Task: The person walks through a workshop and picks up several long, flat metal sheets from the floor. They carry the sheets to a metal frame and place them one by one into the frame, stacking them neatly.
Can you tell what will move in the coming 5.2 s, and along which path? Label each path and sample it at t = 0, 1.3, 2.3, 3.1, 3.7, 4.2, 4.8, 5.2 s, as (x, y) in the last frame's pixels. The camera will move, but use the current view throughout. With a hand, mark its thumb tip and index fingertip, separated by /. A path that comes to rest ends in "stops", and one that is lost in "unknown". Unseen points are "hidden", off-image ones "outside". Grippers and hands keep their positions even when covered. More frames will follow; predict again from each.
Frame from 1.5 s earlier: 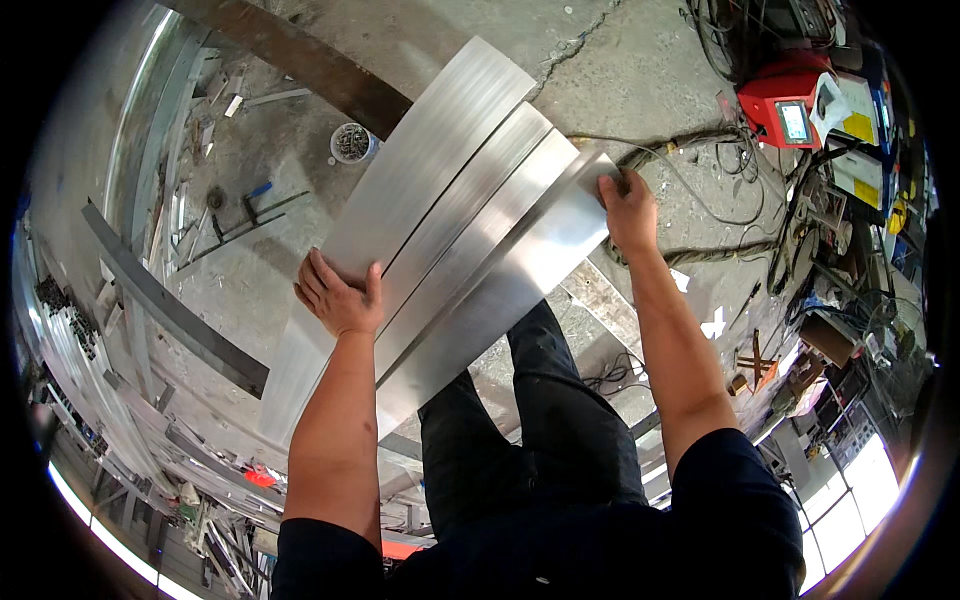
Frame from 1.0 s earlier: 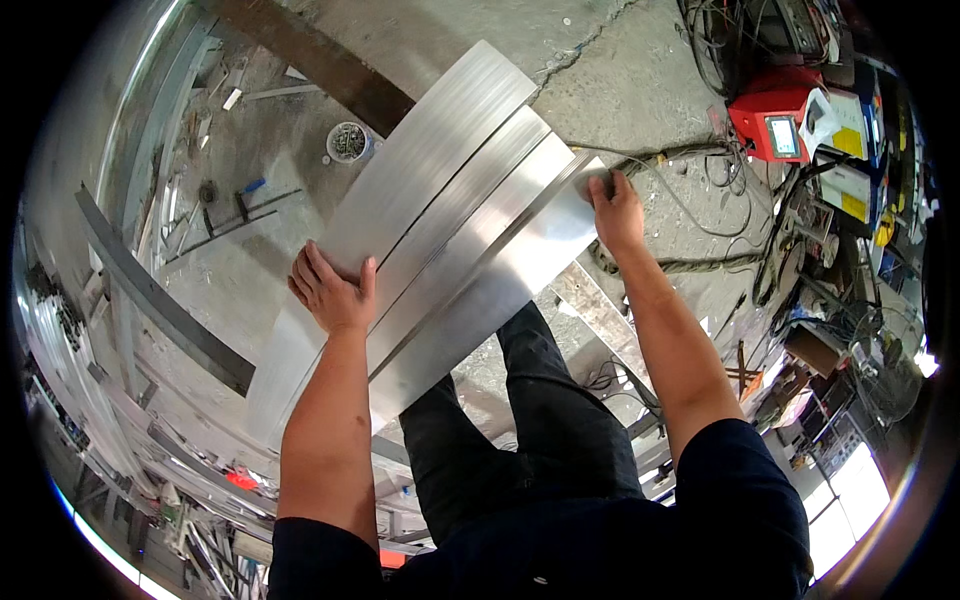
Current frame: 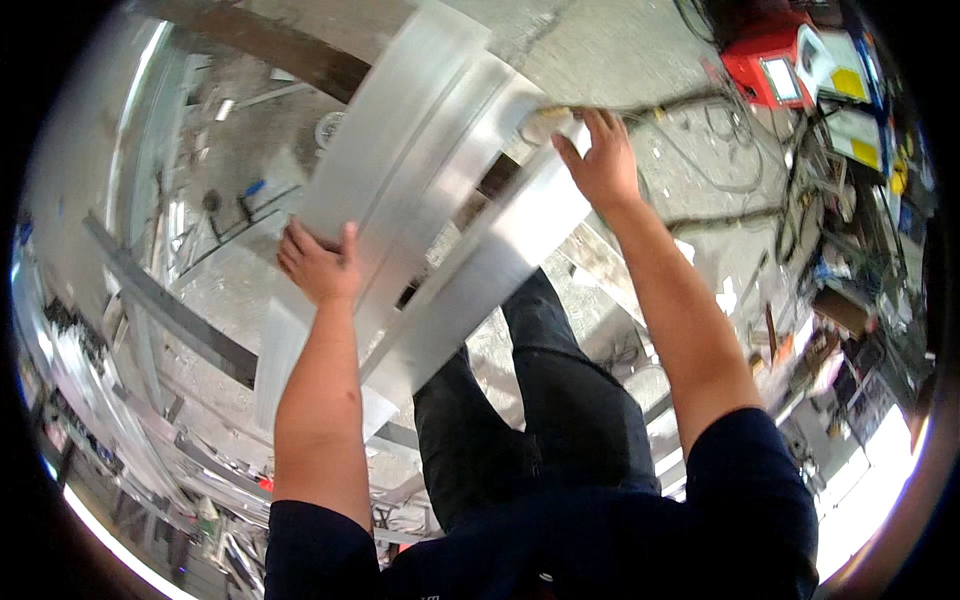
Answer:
short metal angle offcut: (552, 123) (590, 101) (545, 92) (539, 82) (523, 74) (509, 67) (523, 75) (509, 69)
long aluminium channel profile: (420, 217) (420, 217) (417, 230) (431, 205) (423, 204) (413, 226) (407, 235) (405, 223)
right hand: (563, 135)/(585, 104) (586, 82)/(608, 75) (539, 77)/(556, 73) (531, 85)/(557, 68) (616, 202)/(627, 202) (500, 77)/(525, 64) (513, 83)/(537, 80) (495, 79)/(522, 75)

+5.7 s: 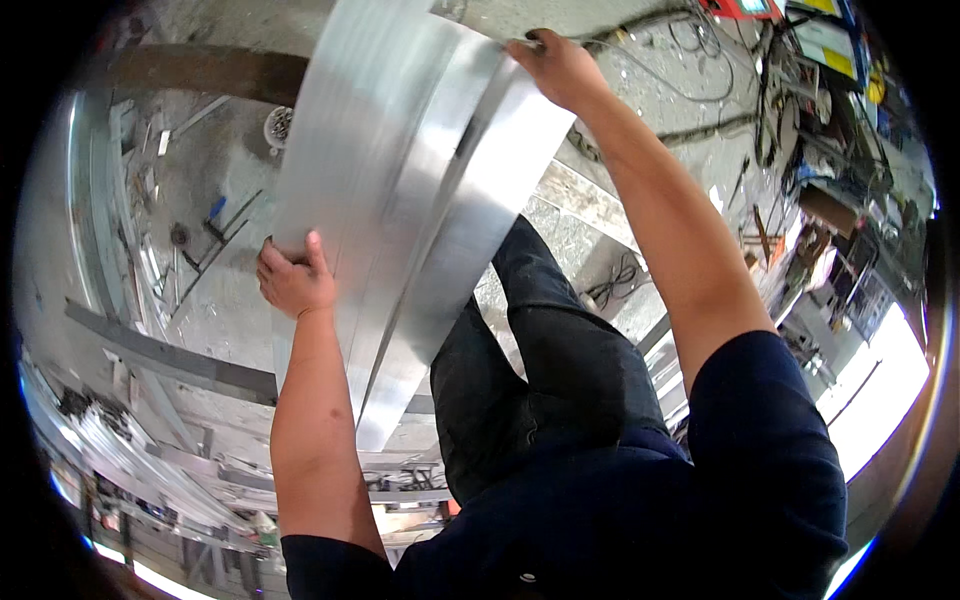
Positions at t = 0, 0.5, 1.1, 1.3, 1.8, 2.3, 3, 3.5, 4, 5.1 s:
short metal angle offcut: (522, 46) (513, 44) (469, 108) (450, 144) (433, 147) (593, 22) (554, 285) (464, 409) (590, 406) (561, 461)
left hand: (316, 232)/(269, 240) (303, 236)/(261, 243) (304, 226)/(254, 228) (408, 99)/(370, 51) (489, 59)/(442, 37) (479, 57)/(438, 45) (548, 329)/(515, 268) (473, 405)/(461, 412) (588, 399)/(587, 398) (557, 463)/(569, 458)
right hand: (508, 46)/(536, 39) (507, 44)/(529, 51) (470, 117)/(470, 106) (445, 153)/(437, 142) (434, 145)/(431, 139) (606, 68)/(595, 62) (584, 292)/(572, 283) (594, 202)/(585, 179) (558, 211)/(555, 196) (382, 366)/(383, 349)

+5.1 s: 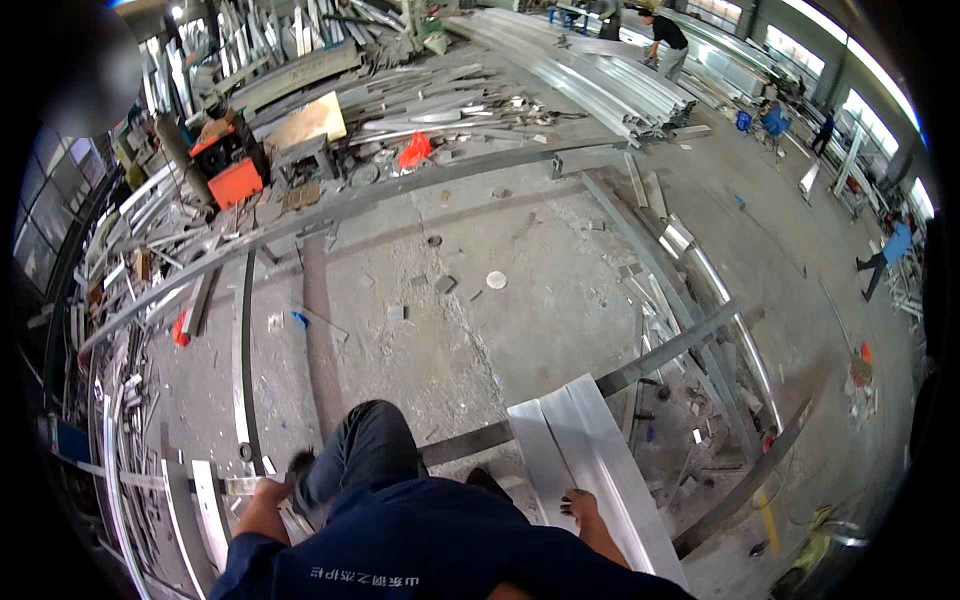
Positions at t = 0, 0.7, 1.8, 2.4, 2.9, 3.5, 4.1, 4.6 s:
short metal angle offcut: (285, 483) (365, 330) (437, 208) (484, 217) (577, 142) (586, 158) (610, 146) (598, 103)
left hand: (293, 485)/(276, 488) (367, 335)/(351, 333) (446, 209)/(430, 212) (498, 218)/(481, 223) (583, 142)/(568, 145) (592, 155)/(580, 160) (617, 146)/(606, 151) (607, 101)/(596, 108)
right hand: (567, 491)/(565, 492) (537, 502)/(539, 502) (563, 392)/(559, 397) (685, 232)/(686, 236) (684, 261)/(684, 266) (708, 200)/(707, 205) (699, 168)/(697, 171) (674, 127)/(673, 130)

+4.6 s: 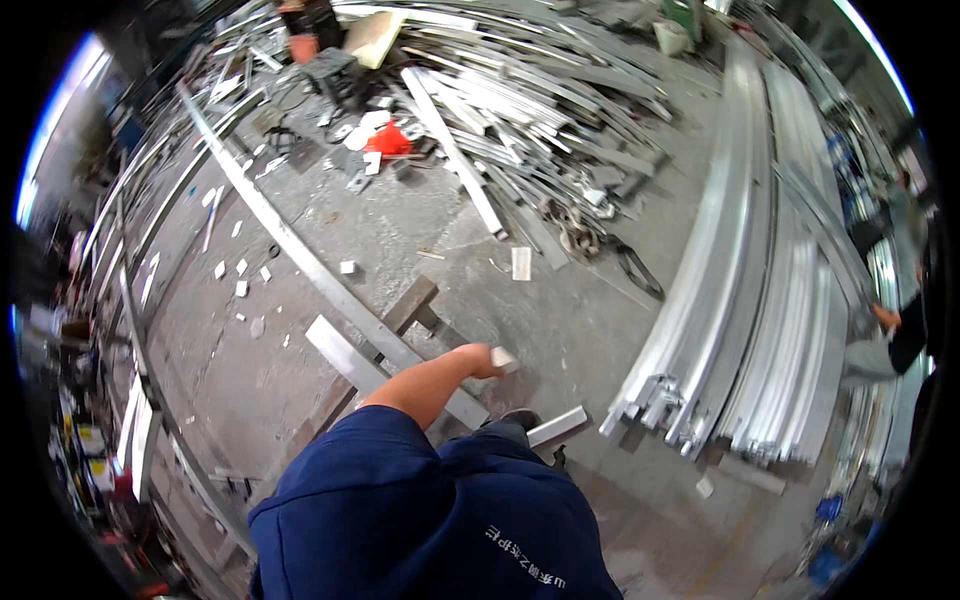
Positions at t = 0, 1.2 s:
short metal angle offcut: (504, 360) (563, 261)
left hand: (507, 380)/(490, 361) (576, 266)/(549, 274)
right hand: (582, 535)/(580, 534) (749, 265)/(748, 267)

